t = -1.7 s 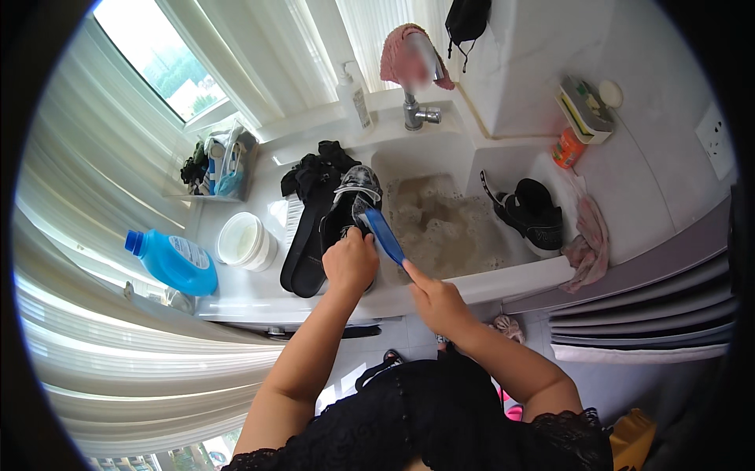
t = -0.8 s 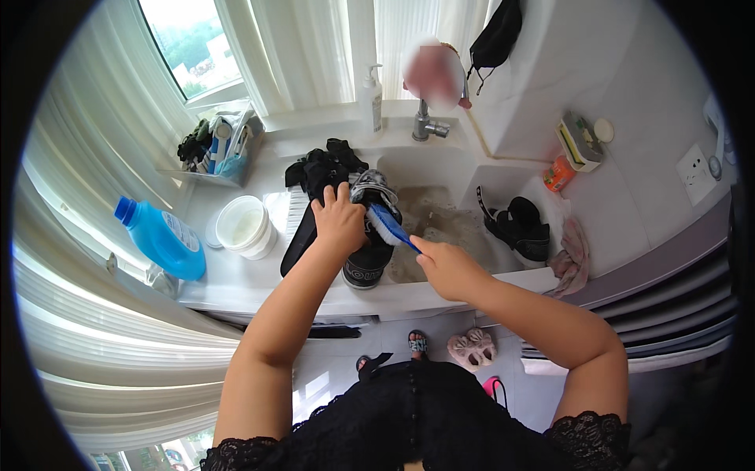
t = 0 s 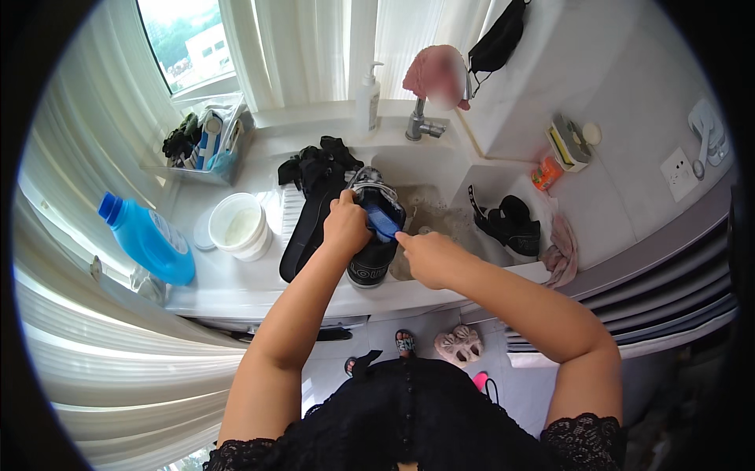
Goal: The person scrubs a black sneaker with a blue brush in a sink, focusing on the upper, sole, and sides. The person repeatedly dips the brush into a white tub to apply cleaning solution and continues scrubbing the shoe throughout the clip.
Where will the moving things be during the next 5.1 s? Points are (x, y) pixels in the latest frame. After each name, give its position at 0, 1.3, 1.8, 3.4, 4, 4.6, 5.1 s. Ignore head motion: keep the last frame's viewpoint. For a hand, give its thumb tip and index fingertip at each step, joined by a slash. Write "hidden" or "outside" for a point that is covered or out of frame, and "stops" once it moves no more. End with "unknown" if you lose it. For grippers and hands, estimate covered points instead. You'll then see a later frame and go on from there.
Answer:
black sneaker: (374, 228) (377, 210) (372, 214) (368, 214) (364, 215) (379, 212) (390, 209)
blue scrub brush: (385, 225) (402, 216) (403, 247) (397, 181) (392, 203) (413, 218) (418, 205)
left hand: (368, 232)/(366, 223) (389, 254)/(372, 247) (377, 247)/(363, 254) (364, 251)/(357, 249) (365, 254)/(357, 254) (386, 249)/(373, 258) (412, 248)/(392, 245)
right hand: (407, 245)/(402, 232) (416, 268)/(412, 247) (428, 297)/(422, 269) (407, 218)/(408, 197) (415, 251)/(409, 226) (433, 265)/(428, 239) (439, 251)/(435, 227)

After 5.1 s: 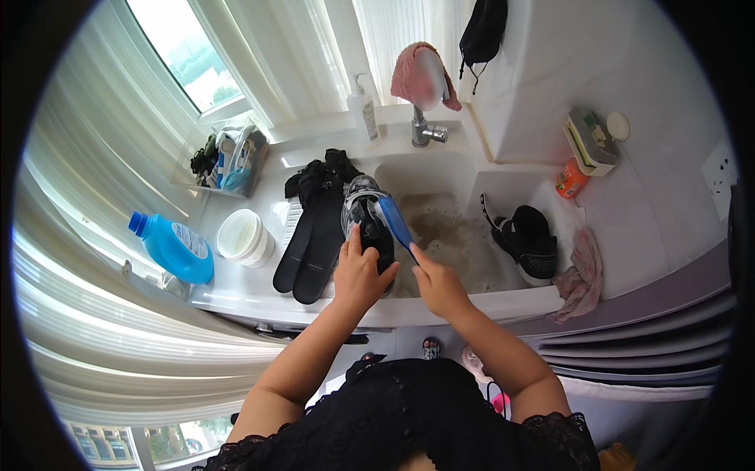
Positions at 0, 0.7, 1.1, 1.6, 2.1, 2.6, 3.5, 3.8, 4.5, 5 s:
black sneaker: (368, 226) (352, 234) (359, 254) (371, 257) (375, 256) (373, 258) (352, 228) (323, 226) (327, 228) (356, 227)
blue scrub brush: (395, 223) (384, 251) (374, 258) (376, 261) (393, 236) (386, 242) (431, 203) (369, 239) (350, 222) (385, 242)
left hand: (391, 266)/(369, 263) (369, 285)/(351, 265) (360, 305)/(358, 301) (368, 313)/(369, 309) (367, 315)/(368, 311) (366, 315)/(365, 312) (339, 281)/(325, 275) (334, 258)/(313, 262) (341, 277)/(326, 269) (365, 278)/(352, 262)
right hand: (417, 271)/(414, 245) (419, 306)/(406, 279) (415, 300)/(405, 274) (424, 294)/(414, 270) (423, 285)/(414, 261) (418, 293)/(408, 269) (450, 262)/(451, 235) (401, 293)/(398, 267) (378, 276)/(374, 252) (403, 292)/(404, 266)

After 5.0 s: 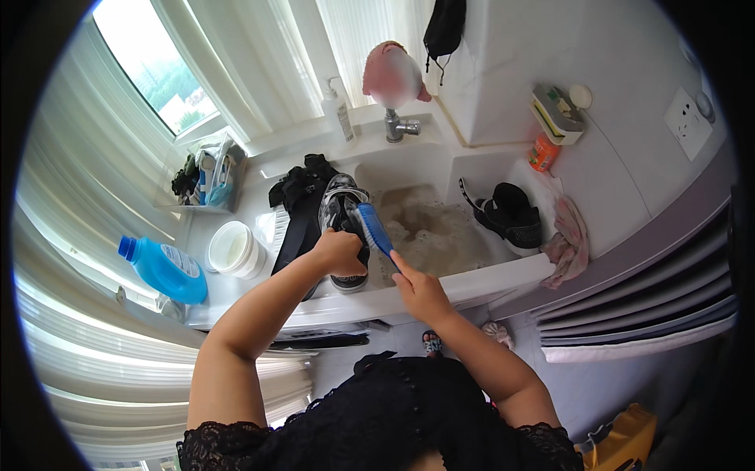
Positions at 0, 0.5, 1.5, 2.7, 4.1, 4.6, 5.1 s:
black sneaker: (344, 224) (353, 220) (352, 224) (349, 223) (348, 225) (351, 206) (358, 240)
blue scrub brush: (375, 232) (396, 237) (390, 218) (405, 249) (425, 253) (406, 166) (439, 225)
left hand: (360, 271)/(345, 258) (388, 259)/(379, 255) (393, 266)/(383, 265) (394, 268)/(383, 267) (390, 261)/(382, 259) (368, 186)/(364, 178) (427, 238)/(416, 223)
right hand: (399, 278)/(397, 253) (423, 284)/(419, 261) (420, 261)/(416, 239) (430, 290)/(424, 266) (458, 296)/(451, 271) (439, 231)/(436, 197) (467, 260)/(460, 240)

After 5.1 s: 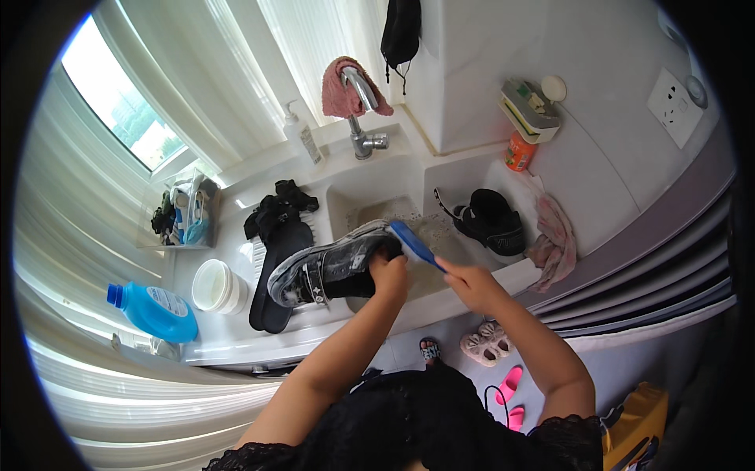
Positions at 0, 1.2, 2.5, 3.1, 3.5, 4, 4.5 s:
black sneaker: (334, 266) (328, 235) (398, 249) (387, 241) (402, 235) (383, 241) (337, 260)
blue scrub brush: (413, 244) (405, 193) (426, 206) (452, 236) (430, 212) (399, 198) (326, 223)
left hand: (404, 256)/(392, 241) (353, 210)/(358, 202) (396, 237)/(406, 228) (390, 231)/(399, 224) (421, 242)/(423, 230) (361, 221)/(378, 214) (302, 251)/(315, 239)
right hand: (446, 277)/(437, 256) (437, 254)/(434, 223) (474, 268)/(465, 239) (490, 289)/(482, 259) (476, 270)/(463, 240) (448, 268)/(437, 237) (389, 276)/(372, 251)

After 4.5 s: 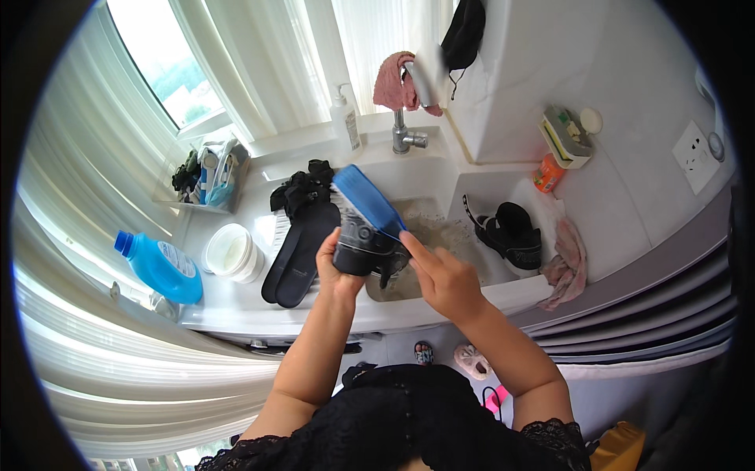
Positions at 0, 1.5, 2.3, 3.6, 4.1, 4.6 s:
black sneaker: (368, 244) (328, 242) (413, 208) (336, 253) stops
blue scrub brush: (370, 204) (342, 218) (440, 188) (398, 227) (396, 225) (404, 228)
left hand: (336, 229)/(350, 220) (280, 240)/(291, 231) (413, 174)/(434, 179) (372, 221)/(389, 218) (370, 227)/(391, 221) (368, 232)/(392, 226)
right hand: (420, 266)/(412, 238) (385, 282)/(378, 251) (458, 266)/(461, 234) (431, 289)/(427, 262) (435, 281)/(423, 256) (436, 283)/(428, 257)

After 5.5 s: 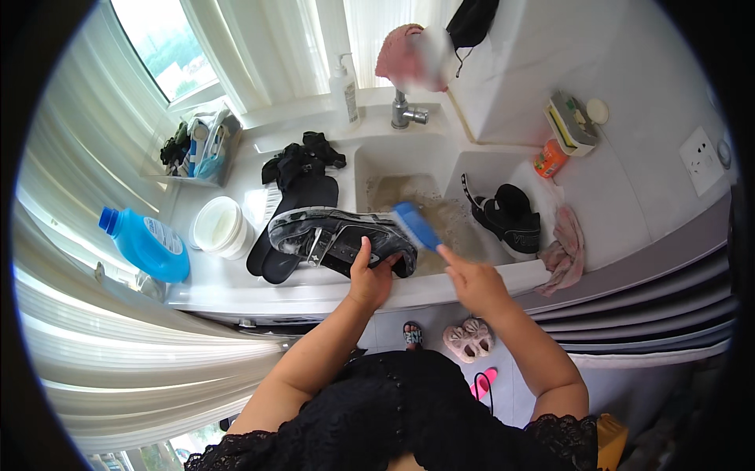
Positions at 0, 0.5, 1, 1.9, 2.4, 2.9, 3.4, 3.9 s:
blue scrub brush: (418, 227) (397, 223) (407, 221) (443, 222) (418, 223) (405, 228) (409, 224) (400, 211)
left hand: (363, 238)/(384, 230) (386, 244)/(393, 238) (386, 247)/(394, 240) (379, 249)/(386, 239) (380, 248)/(386, 239) (384, 250)/(383, 239) stops
right hand: (447, 272)/(439, 247) (437, 266)/(428, 244) (439, 257)/(430, 236) (464, 272)/(460, 252) (443, 265)/(437, 243) (436, 269)/(428, 247) (438, 265)/(432, 242) (436, 248)/(428, 231)

